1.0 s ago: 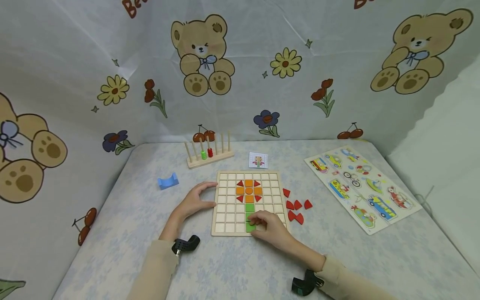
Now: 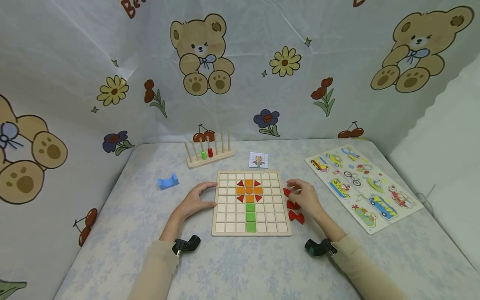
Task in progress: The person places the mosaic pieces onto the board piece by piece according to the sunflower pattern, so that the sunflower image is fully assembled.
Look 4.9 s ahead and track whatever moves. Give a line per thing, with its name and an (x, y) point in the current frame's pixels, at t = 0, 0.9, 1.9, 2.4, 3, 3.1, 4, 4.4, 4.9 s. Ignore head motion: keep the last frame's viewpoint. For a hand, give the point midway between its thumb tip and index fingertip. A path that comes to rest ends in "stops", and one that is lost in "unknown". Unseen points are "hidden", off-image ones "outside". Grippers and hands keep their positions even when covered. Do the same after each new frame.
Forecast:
red quarter-circle tile: (287, 192) (289, 192) (260, 208) stops
red quarter-circle tile: (308, 204) (308, 204) (308, 204) (307, 204) (306, 204) (306, 205) (271, 206) stops
right hand: (291, 189) (292, 190) (262, 206) (294, 195) (311, 202) (309, 202) (271, 206) (271, 205) (302, 202)

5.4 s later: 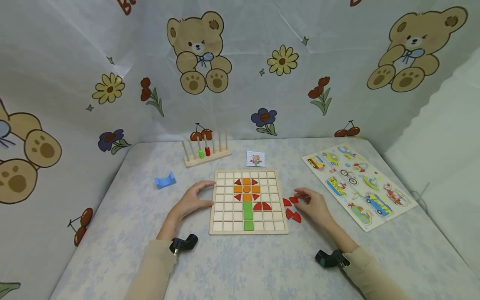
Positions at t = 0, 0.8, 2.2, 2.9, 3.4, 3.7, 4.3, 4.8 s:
red quarter-circle tile: (293, 200) (262, 216) (257, 215) stops
red quarter-circle tile: (287, 203) (287, 203) hidden (287, 199) (244, 203) (230, 205) stops
right hand: (298, 198) (266, 214) (267, 205) (289, 197) (246, 201) (231, 204) stops

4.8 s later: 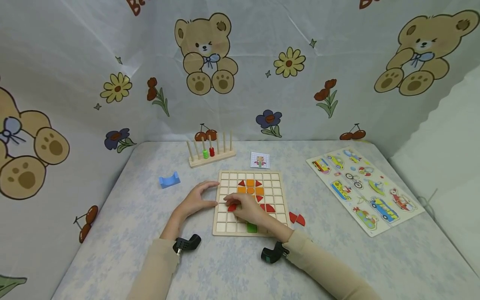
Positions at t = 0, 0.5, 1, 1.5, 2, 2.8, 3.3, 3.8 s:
red quarter-circle tile: (301, 220) (301, 219) (301, 219) (302, 213) (252, 207) (241, 207) stops
right hand: (232, 207) (271, 199) (301, 217) (302, 210) (252, 206) (246, 202) (293, 209) (299, 212)

